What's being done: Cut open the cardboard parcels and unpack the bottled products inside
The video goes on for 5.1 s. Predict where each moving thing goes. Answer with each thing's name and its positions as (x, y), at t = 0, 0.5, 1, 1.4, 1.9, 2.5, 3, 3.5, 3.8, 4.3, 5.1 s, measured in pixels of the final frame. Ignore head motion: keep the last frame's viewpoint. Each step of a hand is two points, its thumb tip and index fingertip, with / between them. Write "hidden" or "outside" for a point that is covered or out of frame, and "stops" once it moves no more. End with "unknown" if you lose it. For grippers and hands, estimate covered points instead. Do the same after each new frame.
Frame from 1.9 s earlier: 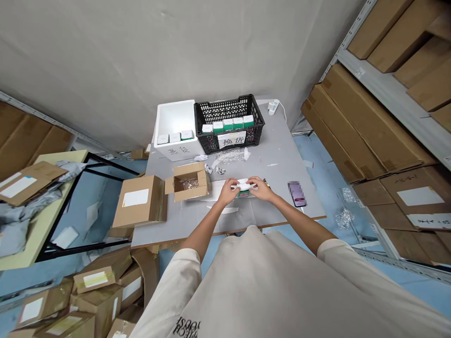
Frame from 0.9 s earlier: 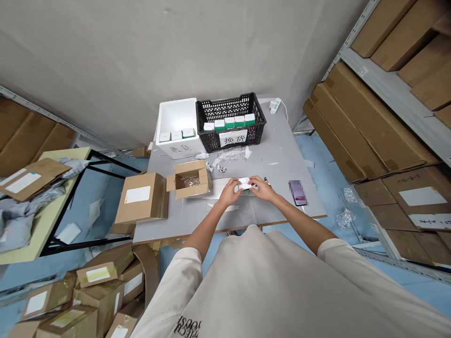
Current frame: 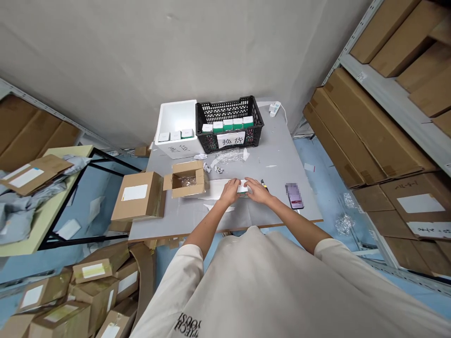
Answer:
small white and green product box: (242, 186) (244, 186) (208, 148) (159, 124) (156, 122) (163, 131) stops
small open cardboard box with packing: (186, 179) (186, 179) (186, 179) (186, 179) (186, 179) (186, 179) (186, 179) (191, 182) (194, 182) (197, 178) (149, 168)
left hand: (240, 194)/(242, 187) (243, 192)/(245, 184) (205, 157)/(205, 149) (157, 137)/(153, 126) (156, 136)/(152, 125) (160, 142)/(158, 132) (162, 154)/(163, 145) (170, 182)/(162, 177) (183, 199)/(179, 181) (178, 186)/(170, 180) (90, 204)/(82, 196)
right hand: (249, 194)/(244, 189) (248, 192)/(247, 186) (210, 157)/(212, 148) (164, 130)/(160, 123) (158, 127)/(155, 122) (163, 133)/(164, 130) (171, 140)/(171, 139) (199, 173)/(199, 167) (202, 176)/(203, 169) (201, 171)/(201, 169) (123, 181)/(122, 166)

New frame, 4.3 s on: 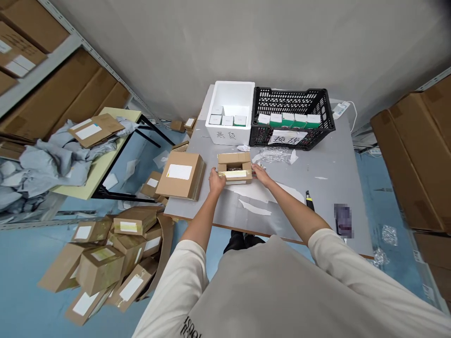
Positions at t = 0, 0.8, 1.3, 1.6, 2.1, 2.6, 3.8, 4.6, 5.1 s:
small open cardboard box with packing: (235, 169) (164, 155) (107, 188) (180, 152) stops
taped cardboard parcel with white label: (181, 176) (181, 176) (181, 176) (181, 176) (180, 177) (196, 182) (266, 199) (271, 189) (271, 188)
left hand: (224, 176)/(216, 167) (151, 177)/(145, 168) (104, 212)/(98, 207) (121, 208)/(118, 202) (158, 196)/(156, 188) (176, 190)/(169, 179) (252, 191)/(247, 179) (255, 187)/(247, 176) (255, 189)/(250, 174)
right hand: (252, 167)/(249, 164) (183, 162)/(184, 145) (122, 191)/(120, 179) (142, 183)/(140, 177) (188, 166)/(189, 156) (212, 174)/(216, 169) (286, 190)/(288, 180) (295, 190)/(302, 186) (292, 193)/(300, 181)

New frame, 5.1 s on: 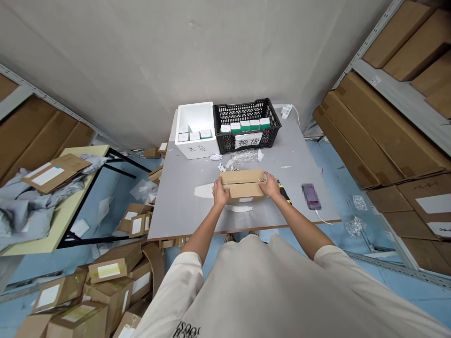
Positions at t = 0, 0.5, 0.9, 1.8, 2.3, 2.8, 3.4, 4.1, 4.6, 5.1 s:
taped cardboard parcel with white label: (243, 184) (243, 180) (242, 187) (243, 194) (243, 183) (242, 183) (217, 181) (203, 185) (249, 180) (233, 181)
left hand: (228, 188)/(221, 176) (229, 180)/(219, 169) (225, 181)/(219, 181) (230, 184)/(219, 174) (226, 184)/(220, 177) (240, 189)/(241, 183) (209, 183)/(214, 175) (197, 186)/(199, 180) (238, 184)/(240, 179) (240, 185)/(240, 175)
right hand: (260, 184)/(264, 172) (261, 180)/(265, 166) (259, 178)/(265, 179) (259, 182)/(265, 173) (263, 183)/(267, 178) (261, 185)/(262, 179) (229, 186)/(233, 175) (220, 185)/(224, 173) (263, 180)/(266, 169) (246, 179)/(243, 174)

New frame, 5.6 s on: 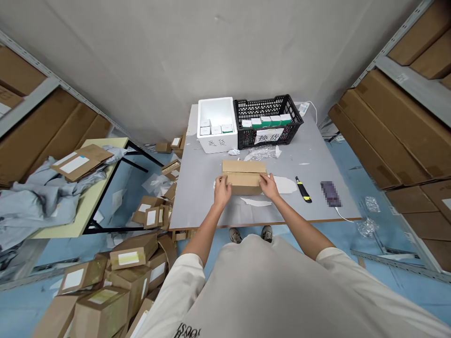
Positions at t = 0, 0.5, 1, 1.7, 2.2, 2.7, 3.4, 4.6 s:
taped cardboard parcel with white label: (244, 177) (256, 178) stops
black and yellow utility knife: (303, 190) (303, 190) (300, 183) (298, 185) (289, 164) (254, 177) (249, 176) (278, 176)
left hand: (230, 184)/(228, 176) (241, 188)/(240, 180) (258, 186)/(257, 181) (260, 187)/(258, 182) (253, 189)/(252, 181) (247, 191)/(248, 184) stops
right hand: (260, 182)/(260, 175) (273, 186)/(272, 177) (303, 184)/(302, 181) (304, 191)/(307, 187) (295, 164)/(292, 165) (253, 177)/(251, 176) (251, 177)/(251, 176) (282, 175)/(281, 176)

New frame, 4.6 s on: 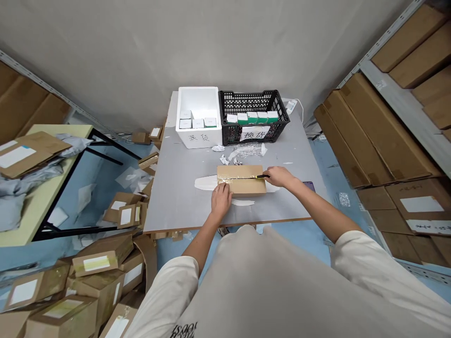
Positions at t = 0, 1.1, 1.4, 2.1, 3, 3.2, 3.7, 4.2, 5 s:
black and yellow utility knife: (262, 177) (283, 177) (281, 177) (278, 177) (283, 180) (281, 179) (277, 181) (273, 179) (263, 167)
left hand: (231, 193)/(231, 184) (256, 192)/(257, 178) (256, 194)/(256, 180) (255, 195)/(255, 181) (259, 187)/(258, 174) (255, 177)/(256, 171) (255, 177)/(256, 166) (256, 177)/(256, 166) (251, 191)/(248, 177)
right hand: (265, 178)/(264, 178) (287, 180)/(284, 180) (284, 180)/(282, 181) (280, 181)/(279, 183) (284, 181)/(282, 182) (285, 181)/(280, 181) (281, 186)/(275, 178) (277, 184)/(273, 177) (265, 171)/(263, 166)

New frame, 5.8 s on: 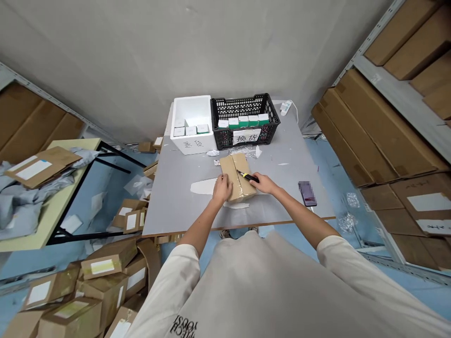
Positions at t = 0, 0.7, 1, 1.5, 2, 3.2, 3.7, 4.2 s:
taped cardboard parcel with white label: (237, 177) (236, 176) (232, 178) (223, 181) stops
black and yellow utility knife: (249, 177) (259, 170) (255, 171) (253, 178) (257, 176) (261, 179) (255, 182) (266, 173)
left hand: (230, 182)/(228, 175) (250, 187)/(242, 169) (234, 195)/(242, 176) (236, 194)/(238, 179) (235, 196)/(238, 181) (232, 178)/(234, 169) stops
right hand: (251, 182)/(251, 178) (259, 174)/(260, 173) (255, 174)/(257, 175) (255, 181)/(255, 183) (260, 179)/(259, 179) (264, 180)/(261, 181) (258, 186)/(253, 178) (268, 178)/(267, 171)

